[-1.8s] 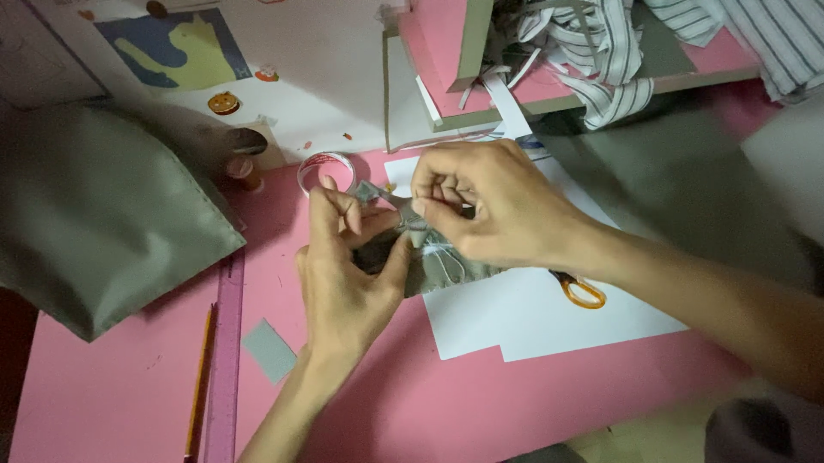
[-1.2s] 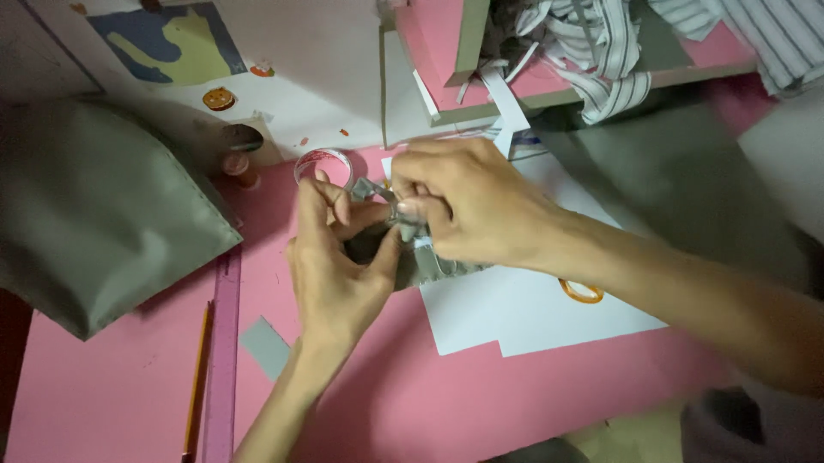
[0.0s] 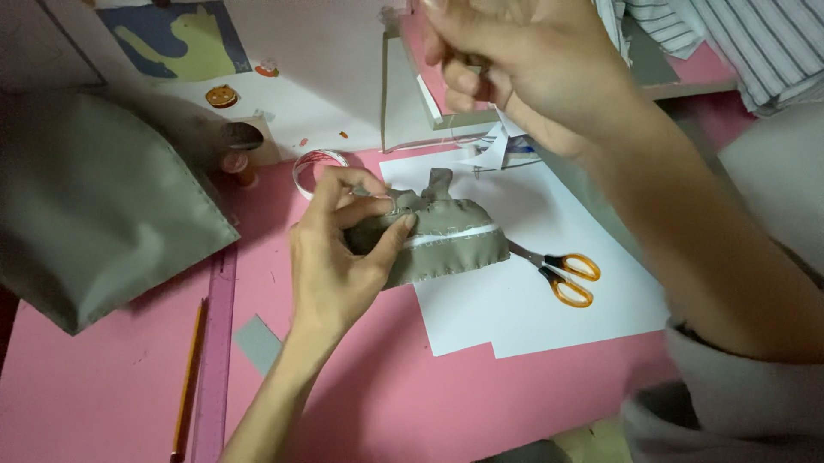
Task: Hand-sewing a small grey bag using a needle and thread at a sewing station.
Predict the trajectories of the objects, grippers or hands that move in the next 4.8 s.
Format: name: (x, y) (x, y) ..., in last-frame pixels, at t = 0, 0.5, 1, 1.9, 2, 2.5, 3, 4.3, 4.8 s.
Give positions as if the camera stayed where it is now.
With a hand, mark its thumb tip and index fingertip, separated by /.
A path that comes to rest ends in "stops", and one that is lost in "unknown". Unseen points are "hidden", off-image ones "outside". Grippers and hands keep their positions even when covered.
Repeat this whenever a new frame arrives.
small grey fabric bag: (427, 239) (426, 234) (421, 227) (389, 204) (390, 206) (405, 225) (407, 236) (403, 223) (404, 219)
needle with white thread: (431, 15) (477, 11) (479, 177) (409, 200) (408, 204) (409, 195) (408, 206) (392, 195) (387, 194)
left hand: (409, 220)/(375, 200) (406, 217)/(394, 203) (407, 231)/(417, 225) (395, 232)/(407, 226) (393, 232)/(406, 230) (403, 230)/(372, 219) (404, 245)/(360, 240) (391, 222)/(328, 220) (389, 218)/(328, 214)
right hand: (429, 6)/(443, 42) outside/(480, 18) (497, 162)/(492, 167) (435, 193)/(422, 194) (435, 194)/(423, 195) (403, 172)/(416, 193) (398, 196)/(404, 203) (395, 182)/(396, 191) (396, 166)/(399, 189)

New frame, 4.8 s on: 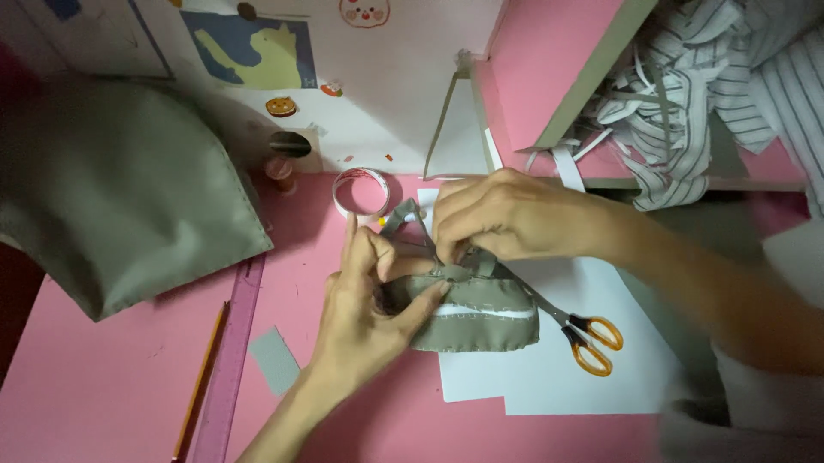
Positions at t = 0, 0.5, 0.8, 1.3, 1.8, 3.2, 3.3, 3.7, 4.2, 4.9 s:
small grey fabric bag: (458, 293) (474, 302) (487, 315) (496, 325) (469, 321) (474, 285) (474, 287) (469, 288) (488, 309) (478, 312)
needle with white thread: (445, 264) (456, 267) (474, 273) (478, 289) (485, 298) (506, 277) (501, 277) (494, 272) (497, 303) (498, 319)
left hand: (441, 285)/(385, 277) (462, 294)/(395, 285) (473, 306)/(406, 299) (479, 315)/(415, 303) (475, 302)/(413, 281) (471, 259)/(465, 243) (473, 261)/(465, 245) (468, 262)/(462, 244) (479, 318)/(484, 299) (472, 344)/(483, 330)
right hand: (458, 235)/(460, 263) (490, 237)/(466, 270) (502, 246)/(484, 276) (518, 256)/(491, 291) (494, 311)/(486, 318) (529, 287)/(528, 286) (520, 290)/(515, 289) (511, 285)/(502, 280) (511, 311)/(505, 301) (513, 332)/(508, 321)

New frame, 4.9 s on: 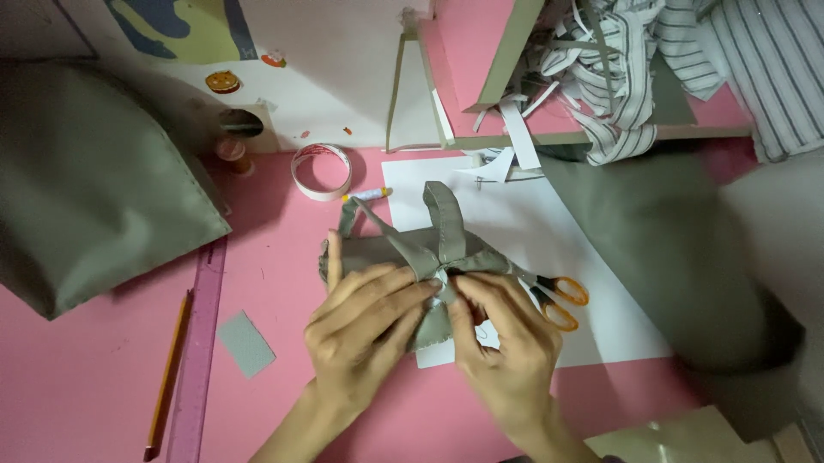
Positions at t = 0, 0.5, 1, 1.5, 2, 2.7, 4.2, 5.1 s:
needle with white thread: (447, 279) (449, 295) (455, 309) (453, 307) (460, 299) (469, 307) (462, 310) (452, 305)
left hand: (417, 304)/(429, 290) (428, 296)/(436, 275) (423, 323)/(431, 304) (427, 305)/(425, 293) (430, 329)/(436, 307) (437, 333)/(447, 310) (443, 313)/(442, 306) (442, 316)/(430, 304)
right hand: (462, 291)/(456, 280) (457, 306)/(450, 306) (459, 323)/(455, 316) (457, 318)/(457, 308) (474, 303)/(465, 303) (478, 318)/(480, 344) (462, 321)/(474, 333) (463, 310)/(464, 328)

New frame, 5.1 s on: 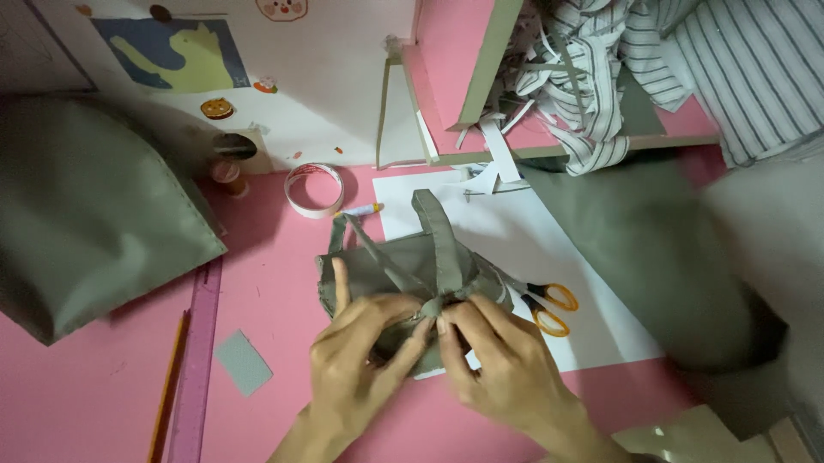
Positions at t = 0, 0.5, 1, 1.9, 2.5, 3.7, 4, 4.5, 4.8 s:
small grey fabric bag: (413, 288) (418, 289) (416, 293) (432, 292) (419, 288) (433, 287) stops
needle with white thread: (439, 313) (444, 313) (449, 324) (449, 287) (432, 298) (476, 257) (476, 268) (523, 210) (540, 254)
left hand: (429, 323)/(418, 312) (429, 320)/(431, 298) (420, 325)/(426, 303) (436, 317)/(444, 302) (412, 312)/(432, 304) (418, 285)/(416, 269) (421, 283)/(419, 262) (421, 285)/(419, 261) (431, 288)/(430, 275)
right hand: (450, 317)/(451, 334) (451, 317)/(460, 343) (460, 333)/(463, 322) (453, 279)/(463, 293) (446, 298)/(454, 305) (493, 255)/(496, 243) (495, 264)/(493, 272) (536, 210)/(535, 205) (546, 246)/(551, 240)

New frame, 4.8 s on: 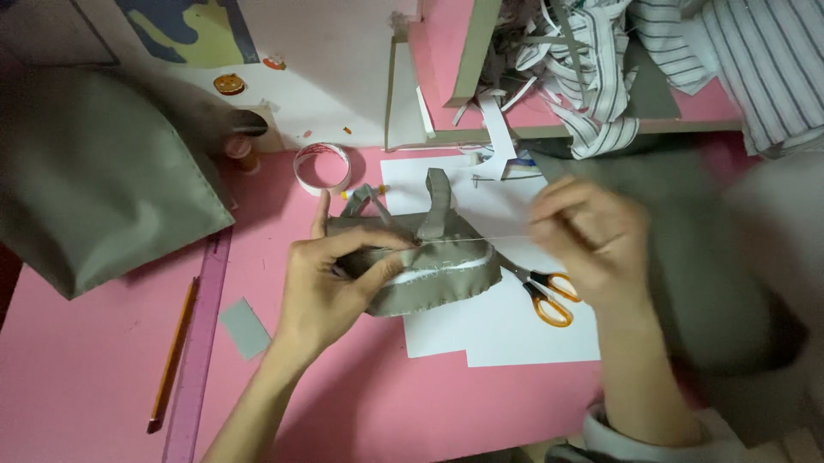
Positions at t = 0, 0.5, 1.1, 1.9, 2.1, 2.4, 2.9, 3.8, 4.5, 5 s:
small grey fabric bag: (417, 260) (413, 243) (398, 239) (394, 245) (395, 248) (396, 246) (395, 256) (394, 263) (401, 265) (411, 265)
needle with white thread: (525, 231) (481, 265) (428, 267) (434, 279) (431, 274) (419, 266) (449, 260) (422, 245) (422, 241) (453, 229)
left hand: (411, 258)/(409, 245) (397, 257)/(421, 254) (390, 259)/(411, 262) (396, 264)/(405, 265) (398, 266)/(401, 270) (397, 269)/(403, 269) (392, 276)/(411, 272) (382, 277)/(413, 277) (387, 274)/(413, 277) (401, 276)/(417, 274)
right hand: (532, 223)/(537, 217) (495, 273)/(493, 271) (441, 269)/(437, 267) (450, 279)/(445, 286) (444, 275)/(442, 284) (428, 277)/(427, 274) (476, 265)/(458, 263) (487, 242)/(457, 250) (473, 231)/(453, 243) (465, 231)/(461, 228)

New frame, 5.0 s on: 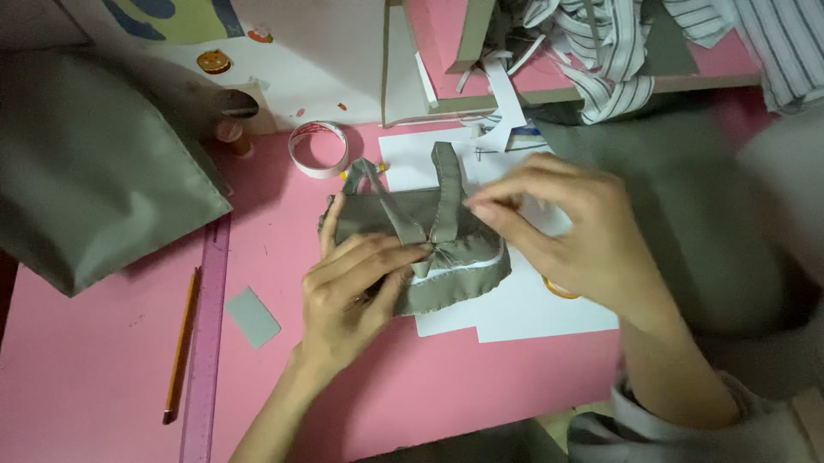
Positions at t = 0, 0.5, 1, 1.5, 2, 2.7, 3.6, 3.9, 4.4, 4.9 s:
small grey fabric bag: (420, 247) (407, 251) (422, 248) (436, 256) (436, 251) (460, 233) (435, 291) (441, 299) (427, 306) (431, 242)
needle with white thread: (463, 207) (426, 242) (428, 247) (480, 166) (518, 137) (608, 120) (476, 211) (542, 259) (528, 205) (546, 141)
left hand: (410, 259)/(427, 256) (416, 259)/(426, 257) (419, 255)/(425, 258) (419, 261)/(429, 270) (419, 259)/(425, 261) (462, 198)/(453, 188) (472, 205)/(485, 233) (538, 262)/(556, 261) (460, 354)/(434, 302) (416, 223)/(429, 194)
right hand: (476, 208)/(472, 206) (430, 234)/(437, 242) (432, 236)/(436, 244) (484, 157)/(492, 139) (520, 117)/(526, 121) (631, 91)/(638, 86) (446, 276)/(441, 249) (504, 267)/(479, 252) (542, 211)/(529, 218) (552, 150)/(551, 145)

